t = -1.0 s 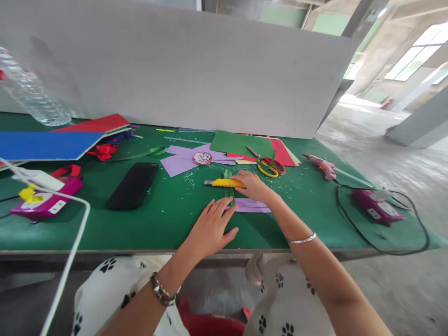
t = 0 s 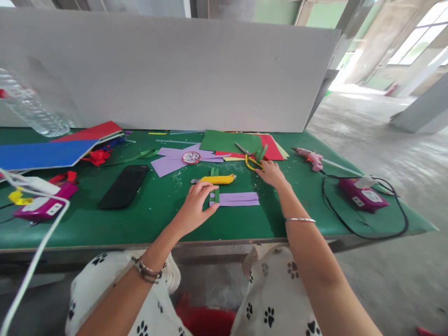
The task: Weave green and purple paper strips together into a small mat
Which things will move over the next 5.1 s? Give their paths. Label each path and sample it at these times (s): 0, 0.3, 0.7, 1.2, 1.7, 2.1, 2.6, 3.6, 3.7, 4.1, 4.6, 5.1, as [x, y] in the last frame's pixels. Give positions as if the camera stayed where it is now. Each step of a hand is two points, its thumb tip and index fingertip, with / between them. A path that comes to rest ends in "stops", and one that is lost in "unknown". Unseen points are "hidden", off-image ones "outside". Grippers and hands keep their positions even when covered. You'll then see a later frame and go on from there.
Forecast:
green paper strip: [262, 154] [265, 160] [258, 148] [251, 160] [252, 160] [266, 168] [278, 180] [273, 184] stops
bunch of purple paper strips: [236, 199] [236, 199] [236, 199] [245, 199] [240, 203] stops
left hand: [213, 202]/[218, 190] [206, 206]/[211, 193] [229, 203]/[233, 194] [240, 204]/[242, 197] [230, 209]/[231, 194] [221, 213]/[222, 194] [230, 214]/[235, 198] [214, 205]/[217, 208] [215, 205]/[217, 207] [220, 203]/[219, 205] [219, 201]/[228, 191] [220, 200]/[224, 203]
right hand: [256, 169]/[256, 164] [259, 167]/[255, 168] [254, 167]/[249, 159] [256, 167]/[249, 161] [256, 163]/[253, 163] [270, 172]/[272, 175] [280, 186]/[278, 189] [269, 191]/[266, 196] [269, 191]/[266, 197] [270, 191]/[276, 200] stops

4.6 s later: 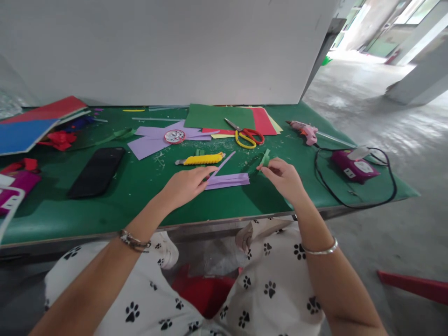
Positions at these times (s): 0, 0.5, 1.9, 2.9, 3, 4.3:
green paper strip: [263, 161] [264, 161] [262, 169] [259, 169] [259, 170] [253, 169]
left hand: [206, 181]/[216, 170] [207, 180]/[213, 183] [212, 187]/[216, 171] [205, 188]/[211, 171] stops
right hand: [259, 167]/[271, 178] [260, 168]/[270, 179] [265, 182]/[263, 188] [261, 181]/[262, 188] [261, 181]/[263, 188] [258, 181]/[255, 188]

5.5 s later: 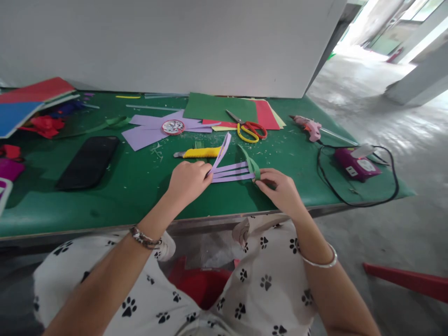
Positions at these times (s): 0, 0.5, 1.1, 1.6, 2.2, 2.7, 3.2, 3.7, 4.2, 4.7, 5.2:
green paper strip: [253, 166] [251, 168] [231, 170] [219, 169] [213, 170] [220, 164] [224, 165] [223, 165] [223, 166] [223, 167] [218, 174]
bunch of purple paper strips: [229, 172] [228, 172] [223, 173] [228, 171] [231, 169] [217, 173] [217, 173] [216, 173] [217, 173] [217, 174] [212, 172]
left hand: [209, 172]/[204, 178] [208, 171]/[203, 178] [208, 171]/[204, 177] [207, 173]/[204, 179] [202, 177]/[203, 180] [208, 176]/[204, 180] [208, 173]/[205, 179] [209, 174]/[207, 177] [211, 177]/[208, 178] [203, 181]/[205, 169] [207, 186]/[204, 184]
right hand: [257, 181]/[256, 186] [254, 182]/[254, 188] [235, 184]/[233, 190] [219, 185]/[218, 191] [212, 186]/[217, 187] [213, 174]/[224, 182] [225, 172]/[223, 169] [221, 172]/[219, 161] [223, 176]/[222, 179] [222, 178]/[223, 176] [223, 185]/[224, 185]

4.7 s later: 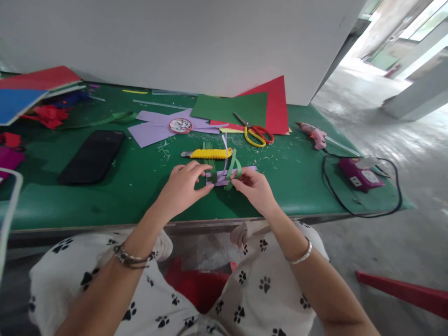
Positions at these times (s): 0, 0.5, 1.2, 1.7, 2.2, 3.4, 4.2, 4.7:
green paper strip: [233, 170] [228, 177] [225, 184] [222, 198] [224, 197] [222, 196] [219, 195] [220, 200]
left hand: [211, 183]/[213, 170] [216, 188]/[213, 187] [230, 200]/[219, 207] [213, 198]/[218, 208] [212, 199]/[218, 209] [214, 198]/[217, 206] [220, 199]/[217, 205] [219, 199]/[221, 184]
right hand: [232, 182]/[232, 179] [232, 189]/[234, 188] [225, 199]/[227, 201] [239, 189]/[229, 186] [240, 177]/[230, 176] [237, 174]/[233, 172] [233, 179]/[229, 174] [236, 177]/[229, 175]

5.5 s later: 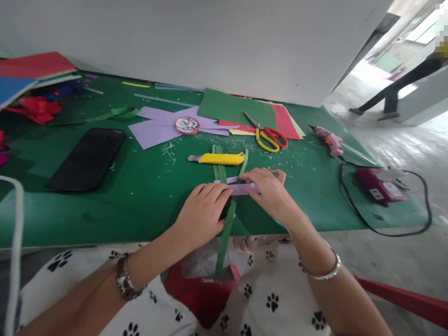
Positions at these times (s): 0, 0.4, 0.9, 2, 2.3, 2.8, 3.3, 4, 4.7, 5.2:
green paper strip: [231, 213] [231, 213] [236, 210] [269, 211] [275, 212] [290, 216] [277, 222] [254, 214] [250, 214] [248, 214]
bunch of purple paper strips: [240, 188] [238, 187] [239, 183] [250, 184] [250, 183] [252, 183] [251, 182] [250, 183] stops
left hand: [227, 211]/[231, 193] [224, 206]/[229, 190] [229, 201]/[231, 189] [235, 192]/[230, 184] [233, 191]/[230, 185] [232, 185]/[230, 188] [232, 185]/[229, 185] [230, 185]/[229, 187] [238, 190]/[234, 185] [225, 195]/[227, 182]
right hand: [249, 185]/[239, 183] [247, 186]/[237, 185] [238, 202]/[231, 193] [259, 200]/[253, 204] [265, 200]/[258, 204] [281, 197]/[276, 200] [269, 202]/[261, 206] [258, 206]/[246, 210] [254, 207]/[243, 210] [254, 208]/[244, 212]

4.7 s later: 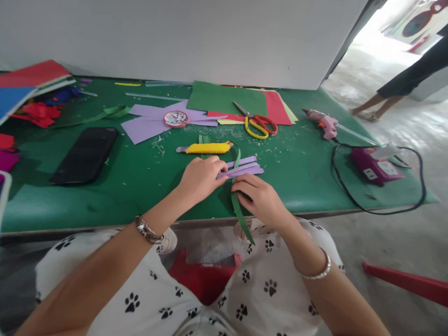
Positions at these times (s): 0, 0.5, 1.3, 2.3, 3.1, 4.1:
green paper strip: [235, 198] [233, 198] [232, 191] [239, 186] [238, 172] [229, 165]
left hand: [225, 177]/[223, 173] [211, 181]/[214, 170] [206, 177]/[208, 170] [225, 172]/[228, 165] [222, 164]/[228, 160] [216, 169]/[223, 153]
right hand: [239, 191]/[229, 195] [238, 192]/[230, 196] [236, 183]/[228, 188] [236, 183]/[228, 185] [236, 177]/[236, 185] [227, 159]/[236, 168]

